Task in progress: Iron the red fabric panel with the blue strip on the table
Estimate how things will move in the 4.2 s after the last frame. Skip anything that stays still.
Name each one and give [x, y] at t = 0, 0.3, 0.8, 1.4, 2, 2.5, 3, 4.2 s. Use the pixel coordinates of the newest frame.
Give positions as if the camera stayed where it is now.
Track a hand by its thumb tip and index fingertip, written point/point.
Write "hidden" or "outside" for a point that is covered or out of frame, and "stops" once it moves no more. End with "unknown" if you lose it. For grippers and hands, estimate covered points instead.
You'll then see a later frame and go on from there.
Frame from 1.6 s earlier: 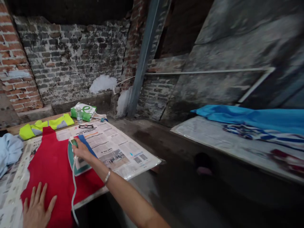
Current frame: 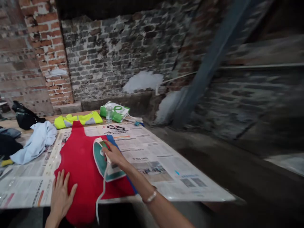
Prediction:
teal and white clothes iron: [106, 161] [99, 153] [101, 165] [103, 159] [86, 183] [92, 183] [73, 154] [104, 157]
left hand: [72, 184]/[68, 173] [74, 186]/[69, 174] [73, 185]/[68, 174] [73, 186]/[69, 175] [55, 182]/[50, 172] [67, 183]/[61, 172] [65, 184]/[62, 173] [68, 184]/[66, 176]
right hand: [102, 149]/[101, 141] [92, 141]/[94, 136] [96, 151]/[96, 144] [97, 151]/[101, 153] [88, 181]/[88, 177] [85, 175]/[89, 173] [67, 145]/[67, 148] [99, 148]/[100, 150]

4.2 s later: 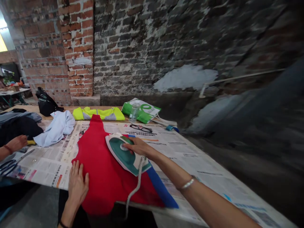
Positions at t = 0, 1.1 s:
teal and white clothes iron: [127, 155] [120, 136]
right hand: [122, 144]/[123, 146] [119, 133]/[118, 132]

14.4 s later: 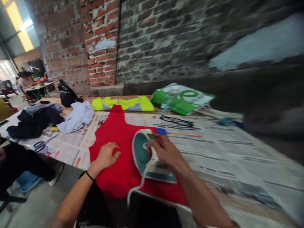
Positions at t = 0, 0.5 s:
left hand: [120, 153]/[121, 149] [128, 154]/[124, 144]

